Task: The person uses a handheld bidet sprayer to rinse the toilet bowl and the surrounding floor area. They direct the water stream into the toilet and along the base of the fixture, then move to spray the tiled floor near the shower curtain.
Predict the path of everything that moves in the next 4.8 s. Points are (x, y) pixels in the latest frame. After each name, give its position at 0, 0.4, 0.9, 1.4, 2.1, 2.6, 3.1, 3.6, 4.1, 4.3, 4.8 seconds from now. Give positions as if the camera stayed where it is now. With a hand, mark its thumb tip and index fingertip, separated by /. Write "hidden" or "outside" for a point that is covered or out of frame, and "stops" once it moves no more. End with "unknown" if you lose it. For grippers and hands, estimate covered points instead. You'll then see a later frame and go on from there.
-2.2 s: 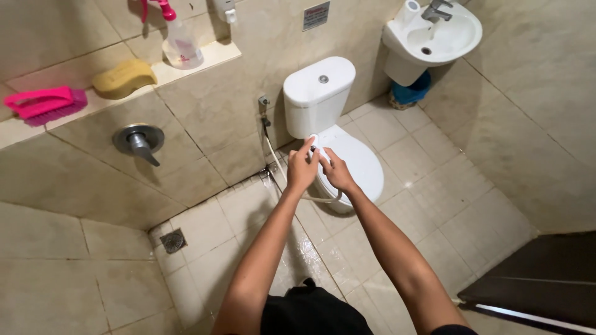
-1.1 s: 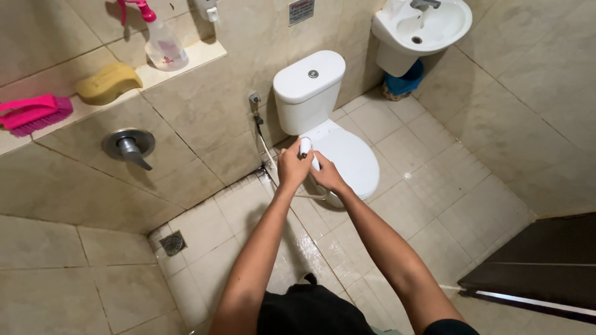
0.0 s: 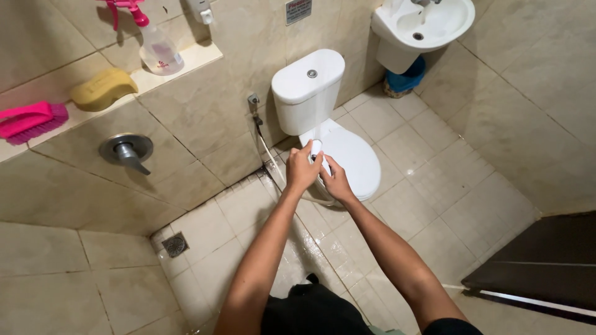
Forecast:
white handheld bidet sprayer: (319, 154) (317, 155) (310, 152) (298, 152) (313, 154) (327, 155) (331, 157) (310, 156) (287, 160) (280, 161) (260, 159)
left hand: (322, 154)/(310, 139) (321, 154)/(308, 140) (314, 154)/(302, 137) (299, 154)/(291, 137) (316, 156)/(308, 139) (330, 157)/(324, 139) (333, 160)/(328, 141) (312, 158)/(304, 141) (287, 161)/(278, 145) (280, 162)/(270, 147) (259, 159)/(250, 146)
right hand: (318, 166)/(319, 153) (316, 165)/(314, 157) (310, 162)/(307, 154) (298, 161)/(295, 155) (312, 163)/(310, 158) (325, 164)/(323, 160) (329, 166)/(326, 163) (309, 166)/(307, 163) (288, 169)/(284, 166) (280, 170)/(276, 168) (260, 164)/(260, 170)

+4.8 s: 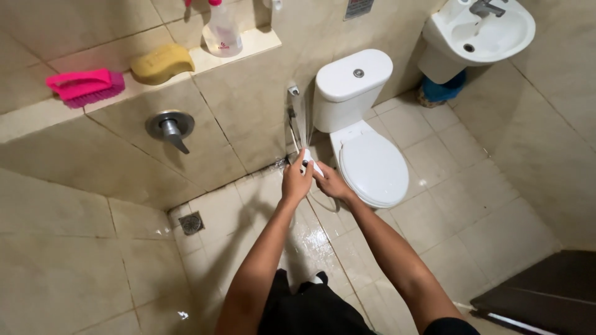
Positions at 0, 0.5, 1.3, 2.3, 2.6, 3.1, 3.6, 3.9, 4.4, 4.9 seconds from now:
white handheld bidet sprayer: (312, 162) (294, 156) (307, 150) (391, 132) (402, 128) (401, 116) (402, 115) (395, 125) (369, 132) (328, 148)
left hand: (313, 163)/(304, 148) (293, 156)/(288, 142) (307, 151)/(304, 134) (393, 132)/(389, 116) (403, 130)/(398, 114) (406, 117)/(398, 99) (406, 115)/(399, 98) (399, 126)/(390, 111) (373, 134)/(361, 119) (330, 149)/(315, 139)
right hand: (311, 167)/(309, 173) (292, 163)/(290, 165) (305, 158)/(302, 154) (388, 139)/(384, 142) (400, 135)/(394, 138) (397, 125)/(392, 124) (397, 123)/(392, 121) (392, 133)/(387, 135) (369, 139)/(364, 143) (330, 154)/(324, 156)

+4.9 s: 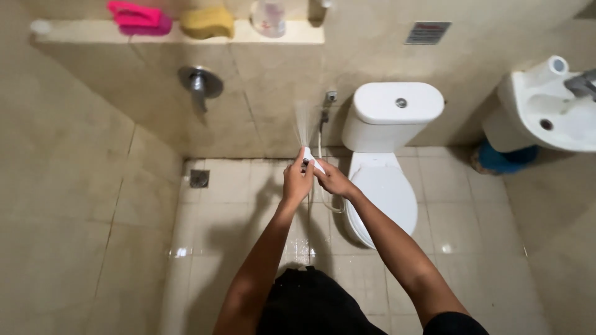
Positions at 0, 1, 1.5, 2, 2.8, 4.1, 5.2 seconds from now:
white handheld bidet sprayer: (313, 161) (276, 206) (313, 199) (327, 182) (326, 185) (308, 195) (325, 195)
left hand: (313, 162)/(304, 147) (274, 210)/(259, 197) (316, 213)/(311, 190) (336, 189)/(325, 184) (337, 196)/(327, 183) (318, 201)/(307, 192) (330, 201)/(323, 193)
right hand: (311, 167)/(306, 167) (279, 222)/(275, 200) (322, 214)/(307, 195) (335, 187)/(325, 181) (335, 189)/(323, 180) (314, 198)/(302, 191) (332, 200)/(317, 191)

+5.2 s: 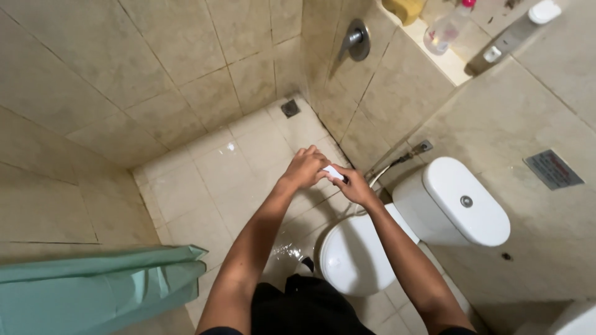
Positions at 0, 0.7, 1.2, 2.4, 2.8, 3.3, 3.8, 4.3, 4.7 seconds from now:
white handheld bidet sprayer: (329, 170) (364, 222) (396, 247) (439, 229) (436, 222) (424, 214) (411, 212) (406, 203) (379, 194)
left hand: (327, 177)/(329, 168) (360, 230)/(366, 216) (390, 255)/(397, 243) (437, 240)/(442, 223) (429, 228)/(436, 215) (423, 224)/(429, 211) (410, 221)/(413, 206) (401, 212)/(406, 201) (381, 207)/(384, 196)
right hand: (329, 178)/(329, 164) (360, 230)/(366, 212) (390, 254)/(399, 238) (436, 236)/(441, 220) (433, 227)/(440, 211) (421, 220)/(423, 202) (409, 219)/(410, 201) (402, 209)/(403, 191) (378, 200)/(378, 181)

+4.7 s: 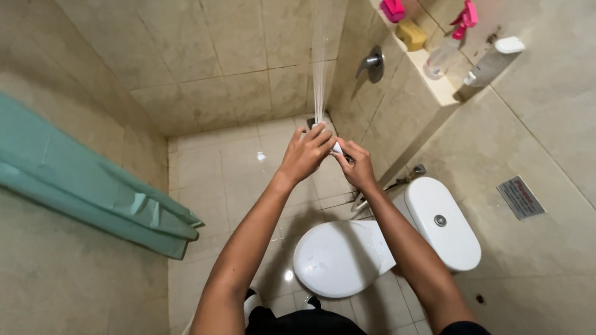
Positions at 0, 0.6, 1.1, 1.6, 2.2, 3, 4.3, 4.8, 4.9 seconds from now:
white handheld bidet sprayer: (333, 144) (315, 131) (363, 134) (375, 140) (351, 135) (300, 138) (312, 164) (330, 159) (330, 157)
left hand: (330, 152)/(333, 140) (311, 136)/(313, 128) (355, 136)/(363, 127) (367, 139)/(375, 132) (339, 138)/(348, 125) (301, 147)/(298, 134) (311, 171)/(311, 160) (331, 167)/(328, 157) (328, 163)/(327, 154)
right hand: (335, 154)/(337, 137) (315, 140)/(317, 125) (361, 142)/(366, 126) (372, 147)/(378, 131) (351, 144)/(354, 130) (305, 145)/(302, 132) (312, 172)/(312, 157) (329, 167)/(329, 153) (330, 164)/(327, 150)

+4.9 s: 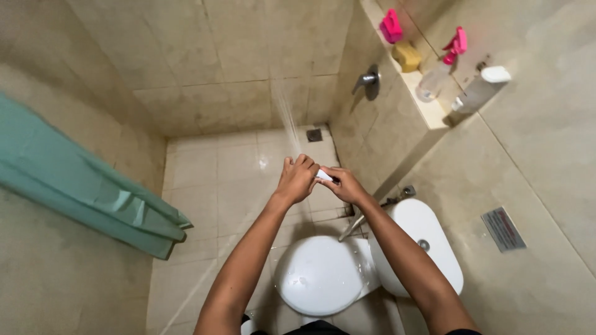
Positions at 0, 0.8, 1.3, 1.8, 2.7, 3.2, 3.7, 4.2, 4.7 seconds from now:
white handheld bidet sprayer: (319, 173) (287, 163) (278, 157) (276, 166) (283, 198) (323, 177) (351, 165) (365, 161) (386, 152)
left hand: (318, 179)/(317, 170) (289, 170)/(284, 162) (284, 163)/(276, 155) (280, 179)/(273, 164) (283, 214)/(280, 191) (319, 193)/(318, 179) (347, 181)/(348, 166) (359, 173)/(362, 161) (375, 156)/(382, 151)
right hand: (319, 180)/(317, 166) (292, 170)/(282, 160) (285, 162)/(275, 153) (281, 172)/(271, 157) (291, 203)/(281, 193) (326, 184)/(319, 174) (353, 174)/(346, 163) (365, 170)/(362, 158) (384, 160)/(384, 145)

